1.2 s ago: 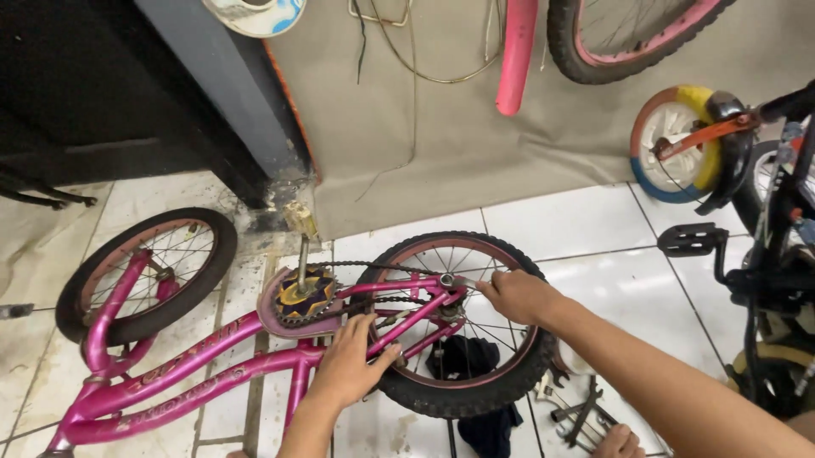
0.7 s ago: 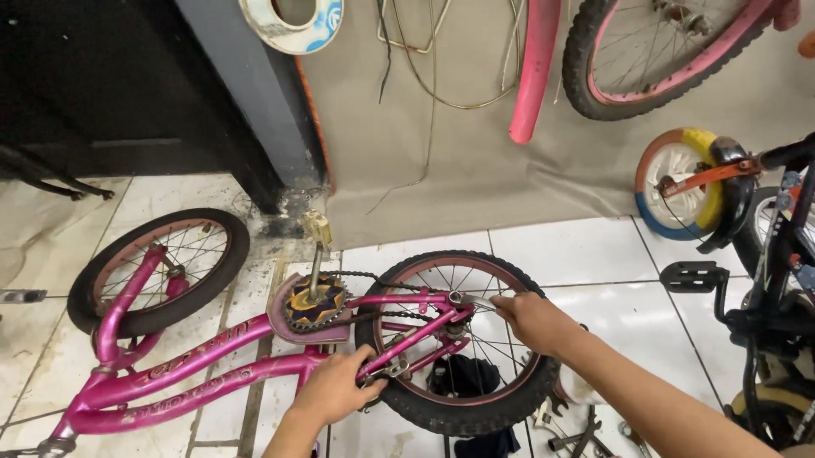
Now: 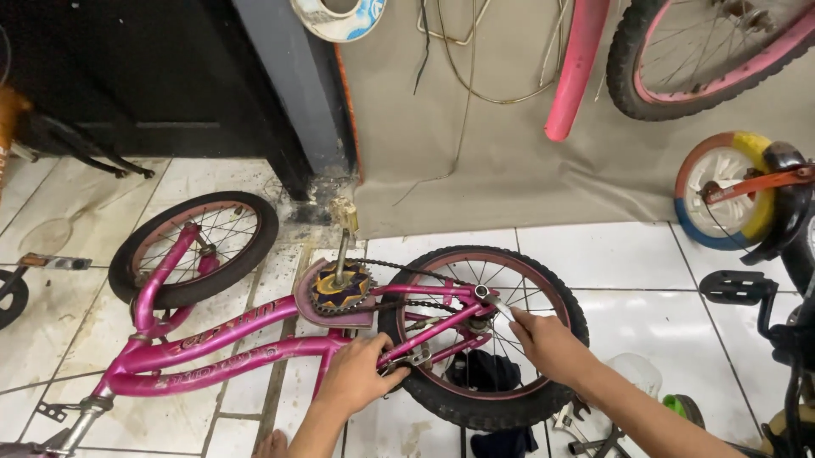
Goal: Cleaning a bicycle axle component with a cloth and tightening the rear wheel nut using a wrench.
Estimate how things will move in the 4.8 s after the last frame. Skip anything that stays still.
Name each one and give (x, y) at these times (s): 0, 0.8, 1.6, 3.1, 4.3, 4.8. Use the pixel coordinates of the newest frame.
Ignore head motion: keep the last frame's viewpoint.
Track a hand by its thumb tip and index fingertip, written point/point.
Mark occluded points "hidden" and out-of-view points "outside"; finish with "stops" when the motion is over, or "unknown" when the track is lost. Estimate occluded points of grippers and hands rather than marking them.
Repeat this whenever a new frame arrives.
silver ring wrench: (528, 338) (507, 351) (486, 350) (539, 309) (552, 290) (544, 273)
left hand: (404, 373)/(387, 355) (414, 366)/(392, 356) (415, 371)/(395, 356) (420, 370)/(403, 347) (413, 379)/(392, 353) (406, 379)/(397, 350)
right hand: (516, 327)/(511, 316) (493, 339)/(498, 323) (483, 342)/(472, 328) (517, 298)/(527, 317) (514, 288)/(544, 297) (512, 282)/(531, 278)

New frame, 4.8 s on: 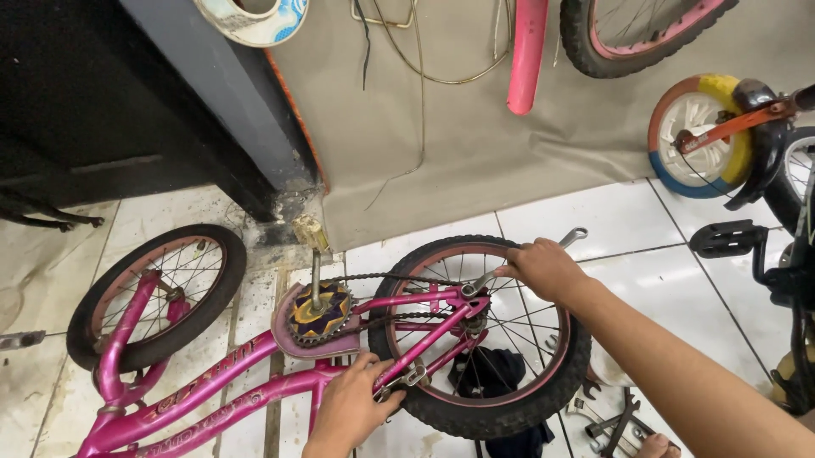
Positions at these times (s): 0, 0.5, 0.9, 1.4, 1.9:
silver ring wrench: (526, 261) (543, 265) (526, 289) (520, 302) (517, 304)
right hand: (495, 275)/(514, 267) (503, 265)/(526, 273) (517, 299)/(501, 277) (508, 313)/(485, 297) (502, 312)/(482, 295)

